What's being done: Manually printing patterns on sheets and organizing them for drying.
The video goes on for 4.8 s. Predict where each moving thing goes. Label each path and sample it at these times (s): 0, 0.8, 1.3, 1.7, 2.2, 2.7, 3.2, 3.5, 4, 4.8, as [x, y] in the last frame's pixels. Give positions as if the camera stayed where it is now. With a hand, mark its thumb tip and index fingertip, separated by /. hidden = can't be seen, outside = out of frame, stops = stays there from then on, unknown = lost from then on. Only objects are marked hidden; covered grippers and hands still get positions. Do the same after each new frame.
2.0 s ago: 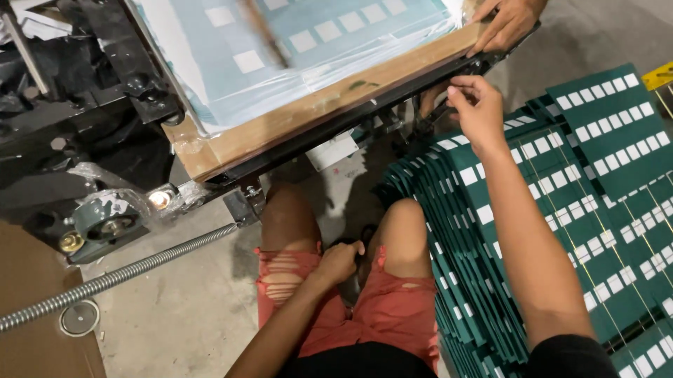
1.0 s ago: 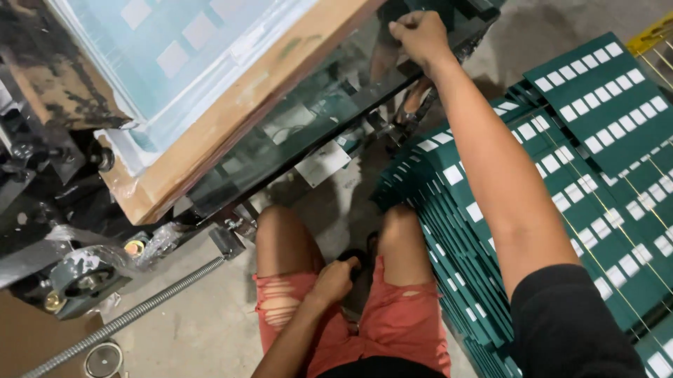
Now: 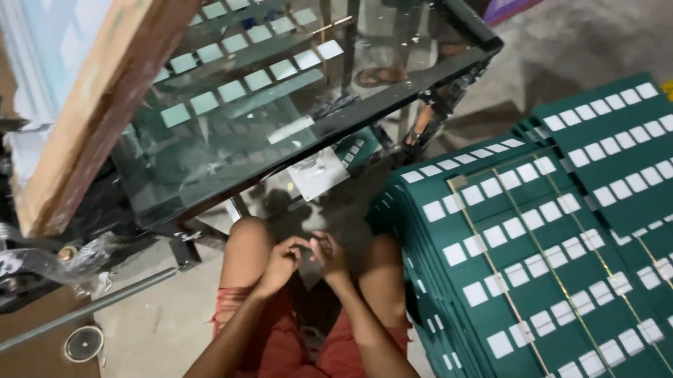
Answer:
left hand: [294, 260]/[308, 246] [273, 245]/[280, 222] [274, 244]/[281, 219] [275, 256]/[281, 235] [258, 285]/[249, 252] [254, 237]/[248, 207] [292, 240]/[269, 209] [304, 300]/[271, 271] [267, 299]/[202, 268] [204, 281]/[199, 257]
right hand: [314, 240]/[315, 233] [326, 227]/[324, 234] [328, 234]/[328, 233] [338, 260]/[331, 252] [342, 276]/[333, 261] [337, 253]/[324, 247] [329, 248]/[316, 238] [335, 250]/[316, 235] [308, 288]/[316, 259] [323, 249]/[320, 232]

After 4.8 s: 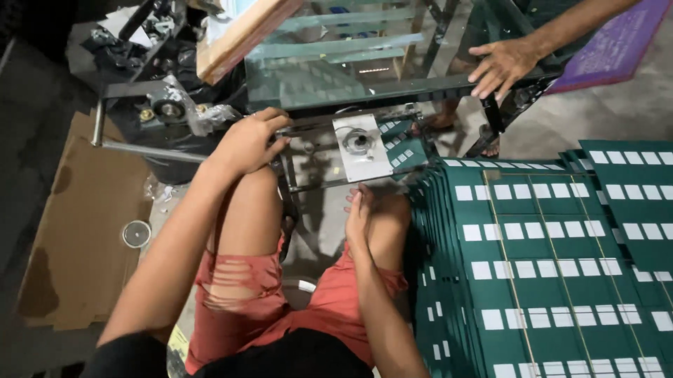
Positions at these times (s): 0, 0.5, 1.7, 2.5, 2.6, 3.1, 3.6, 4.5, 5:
left hand: [286, 142]/[289, 125] [288, 124]/[289, 109] [336, 171]/[342, 157] [353, 225]/[357, 199] [350, 228]/[354, 204] [340, 223]/[346, 203] [363, 171]/[354, 145] [348, 224]/[349, 210] [330, 206]/[338, 204]
right hand: [359, 195]/[360, 185] [362, 192]/[362, 180] [377, 185]/[381, 180] [343, 205]/[347, 195] [343, 212]/[346, 201] [347, 215]/[356, 197] [371, 187]/[382, 175] [350, 223]/[352, 212] [348, 216]/[353, 212]

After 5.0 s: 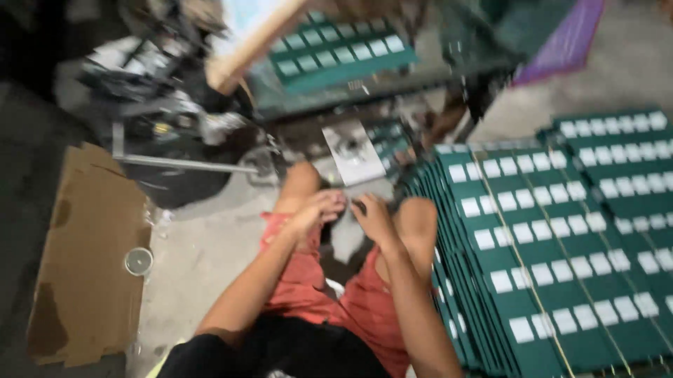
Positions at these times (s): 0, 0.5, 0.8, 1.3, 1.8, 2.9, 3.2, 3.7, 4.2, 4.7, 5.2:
left hand: [334, 199]/[341, 197] [332, 195]/[343, 191] [329, 194]/[339, 189] [341, 180]/[345, 167] [347, 199]/[351, 169] [337, 209]/[343, 171] [340, 187]/[342, 147] [341, 169]/[337, 135] [347, 177]/[349, 148] [346, 178]/[345, 147] [347, 173]/[346, 143]
right hand: [351, 207]/[356, 203] [345, 205]/[343, 199] [347, 204]/[346, 197] [349, 202]/[351, 197] [353, 197]/[358, 185] [357, 200]/[359, 184] [361, 196]/[366, 182] [362, 186]/[366, 175] [352, 183]/[353, 169] [409, 121]/[416, 109] [442, 92]/[450, 84]

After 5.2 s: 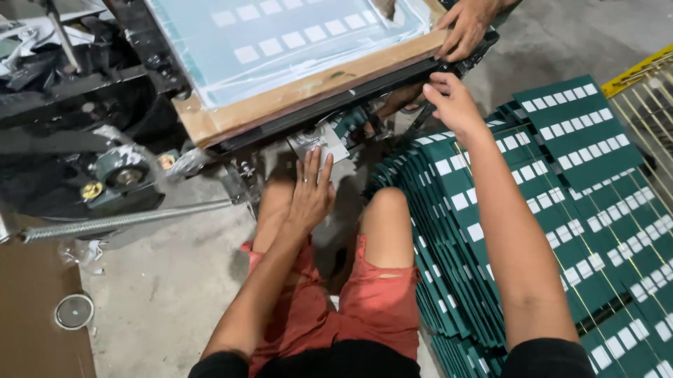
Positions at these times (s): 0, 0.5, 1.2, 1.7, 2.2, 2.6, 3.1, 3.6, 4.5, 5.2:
green sheet with white squares: [304, 23] [304, 23] [304, 23] [304, 23] [304, 23] [324, 51] [368, 78] [444, 193] [438, 181] [459, 184]
left hand: [330, 185]/[328, 155] [330, 188]/[334, 150] [330, 186]/[327, 150] [332, 191]/[333, 165] [348, 193]/[334, 165] [353, 202]/[336, 177] [332, 176]/[328, 168] [315, 109]/[329, 130] [353, 149]/[365, 142] [362, 173]/[372, 160]
right hand: [426, 88]/[430, 76] [419, 97]/[427, 82] [412, 98]/[416, 86] [430, 91]/[433, 90] unknown

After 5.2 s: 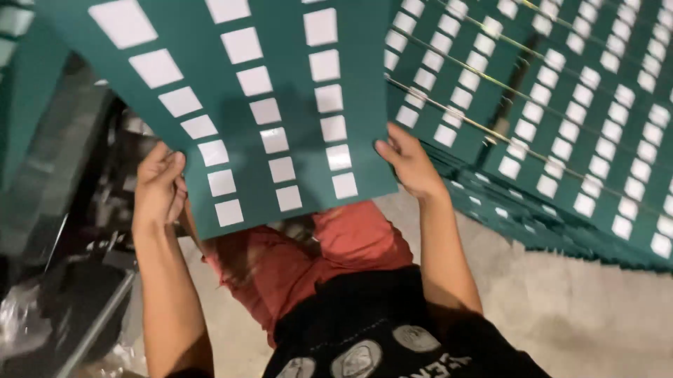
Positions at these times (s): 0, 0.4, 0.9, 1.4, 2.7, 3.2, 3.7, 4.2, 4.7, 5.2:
green sheet with white squares: [263, 94] [409, 66] [513, 31] [494, 26] outside stops
green sheet with white squares: [19, 68] [19, 68] [19, 68] [19, 68] [19, 68] [19, 68] [19, 68] outside outside [306, 116]
left hand: [187, 165]/[188, 144] [263, 122]/[268, 94] [229, 206]/[230, 197] [238, 207]/[237, 203] [210, 204]/[194, 199] [163, 173]/[120, 149] [156, 178]/[129, 158] [180, 171]/[143, 156] [196, 174]/[188, 161] [143, 129]/[193, 108]
right hand: [380, 154]/[372, 137] [502, 129]/[500, 121] [562, 36]/[564, 37] [551, 30]/[555, 29] [450, 62]/[470, 22] [191, 102]/[160, 36] outside outside outside outside

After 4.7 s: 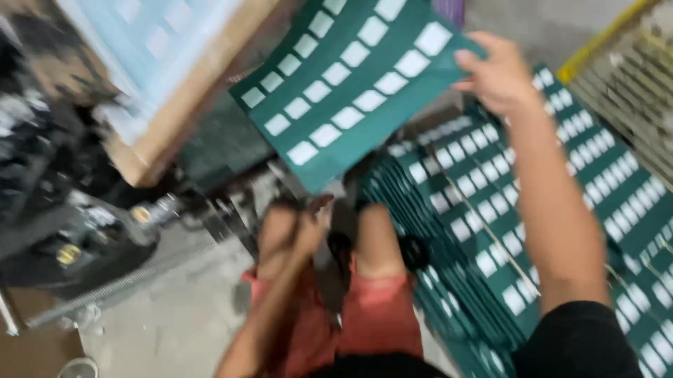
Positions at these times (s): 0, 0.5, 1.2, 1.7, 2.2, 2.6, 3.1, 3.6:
green sheet with white squares: [342, 80] [481, 242] [476, 230] [494, 240] outside outside hidden hidden
left hand: [325, 211]/[325, 198] [377, 187]/[407, 189] [387, 212]/[403, 196] [413, 223]/[426, 212] [399, 217]/[405, 210] [317, 225]/[319, 219] [280, 264]/[275, 252] [258, 256]/[249, 236]
right hand: [457, 59]/[454, 41] [660, 230]/[649, 208] [663, 281]/[601, 250] [562, 343]/[558, 320] outside outside unknown

